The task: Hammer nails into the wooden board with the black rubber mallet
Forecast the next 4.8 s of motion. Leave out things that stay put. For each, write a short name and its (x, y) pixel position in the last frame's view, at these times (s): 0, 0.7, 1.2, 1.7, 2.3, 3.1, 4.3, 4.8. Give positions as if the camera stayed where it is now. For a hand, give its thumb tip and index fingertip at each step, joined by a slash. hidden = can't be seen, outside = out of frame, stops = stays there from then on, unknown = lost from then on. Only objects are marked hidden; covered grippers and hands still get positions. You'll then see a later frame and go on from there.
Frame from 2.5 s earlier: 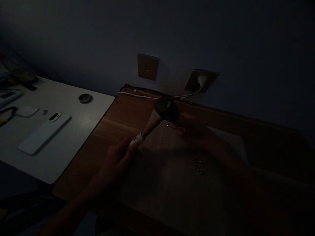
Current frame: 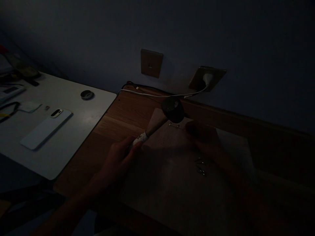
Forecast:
black rubber mallet: (155, 128) (164, 132) (168, 133) (163, 133) (154, 127) (168, 130) (166, 135) (166, 136)
small metal nail: (199, 159) (199, 159) (199, 159) (197, 159) (192, 128) hidden hidden hidden
left hand: (141, 142)/(138, 151) (148, 144)/(145, 150) (151, 144)/(145, 146) (147, 146)/(142, 149) (143, 143)/(139, 149) (154, 144)/(149, 148) (151, 151)/(146, 153) (152, 151)/(147, 153)
right hand: (186, 131)/(183, 129) (181, 128)/(180, 119) (210, 145)/(204, 139) (198, 155)/(190, 154) (193, 131)/(188, 127) (188, 131)/(187, 122) (202, 135)/(198, 133) (199, 135)/(194, 131)

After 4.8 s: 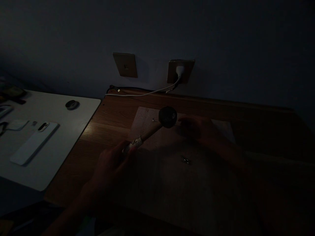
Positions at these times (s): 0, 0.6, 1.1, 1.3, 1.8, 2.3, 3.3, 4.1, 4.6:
black rubber mallet: (150, 133) (156, 132) (167, 131) (165, 131) (164, 128) (164, 130) (175, 132) (171, 128) (171, 129)
small metal nail: (184, 159) (184, 159) (184, 159) (184, 159) (184, 159) (196, 127) hidden (189, 126) (189, 126)
left hand: (134, 149)/(133, 152) (140, 146)/(138, 149) (152, 143)/(148, 146) (151, 143)/(147, 145) (150, 142)/(146, 144) (150, 142)/(147, 145) (161, 142)/(155, 145) stops
right hand: (181, 127)/(176, 124) (183, 127)/(177, 122) (197, 139)/(192, 134) (193, 159)/(179, 157) (186, 160)/(185, 165) (198, 130)/(193, 129) (195, 130)/(195, 118) (206, 134)/(198, 126) (203, 130)/(194, 124)

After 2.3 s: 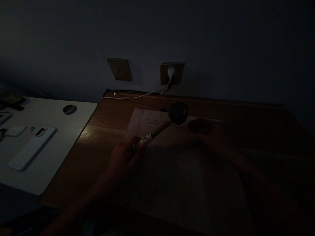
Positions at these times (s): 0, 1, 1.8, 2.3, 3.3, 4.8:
black rubber mallet: (158, 130) (169, 131) (165, 128) (165, 129) (165, 130) (171, 127)
small metal nail: (176, 168) hidden hidden hidden hidden (184, 173)
left hand: (144, 143)/(142, 146) (155, 142)/(150, 146) (153, 141)/(148, 147) (152, 141)/(149, 147) (154, 142)/(149, 149) (157, 139)/(152, 145)
right hand: (191, 129)/(186, 128) (188, 129)/(188, 118) (199, 133)/(192, 125) (197, 129)/(188, 123) (191, 126)/(187, 120) (179, 178)/(175, 179)

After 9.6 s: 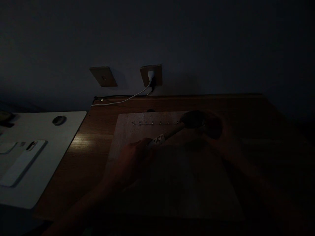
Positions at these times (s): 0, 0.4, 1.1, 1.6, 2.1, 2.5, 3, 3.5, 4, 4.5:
black rubber mallet: (168, 135) (168, 157) (157, 153) stops
wooden board: (165, 157) (165, 157) (164, 155) (238, 154) (244, 156) (181, 149) (152, 149) stops
small metal nail: (133, 123) (133, 123) (133, 123) (133, 123) (133, 123) (133, 123) (133, 123) (129, 117) hidden hidden
left hand: (152, 148)/(153, 147) (144, 177)/(154, 160) (119, 163)/(120, 150) (188, 171)/(193, 153) (199, 180)/(204, 163) (131, 164)/(141, 155) (113, 145)/(117, 139) (125, 116)/(129, 113) (124, 119)/(129, 120) (129, 102)/(126, 106)
right hand: (199, 131)/(205, 113) (213, 148)/(218, 135) (220, 175)/(213, 164) unknown

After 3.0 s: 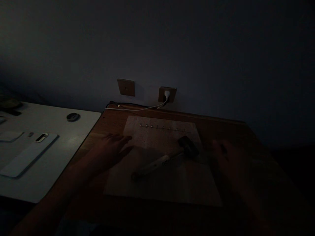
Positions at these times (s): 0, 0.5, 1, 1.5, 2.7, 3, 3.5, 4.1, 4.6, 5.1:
left hand: (130, 146)/(132, 142) (140, 123)/(143, 120) (138, 125)/(141, 127) (148, 112)/(145, 114) (148, 121)/(146, 124) (149, 108)/(145, 114) (151, 110)/(152, 113) (154, 113)/(153, 116) (155, 121)/(154, 123) (150, 126)/(151, 125)
right hand: (210, 141)/(210, 148) (184, 123)/(183, 125) (183, 130)/(184, 132) (186, 111)/(187, 112) (185, 106)/(186, 110) (169, 120)/(172, 124) (170, 121)/(170, 124) (164, 122)/(166, 124) (165, 118)/(165, 122) (158, 123)/(158, 125)

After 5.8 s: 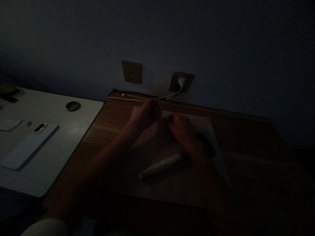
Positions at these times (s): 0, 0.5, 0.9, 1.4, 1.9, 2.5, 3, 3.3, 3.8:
wooden board: (169, 151) (169, 151) (169, 151) (169, 151) (169, 151) (169, 151) (169, 151) (144, 152) (114, 147)
left hand: (158, 103)/(157, 104) (168, 110)/(171, 112) unknown
right hand: (168, 119)/(168, 120) (170, 109)/(171, 112) (167, 111)/(163, 116) (191, 98)/(184, 103) (182, 105)/(184, 103) (228, 122)/(229, 125) (218, 169)/(217, 165) (193, 172)/(193, 165) (158, 165)/(159, 161)

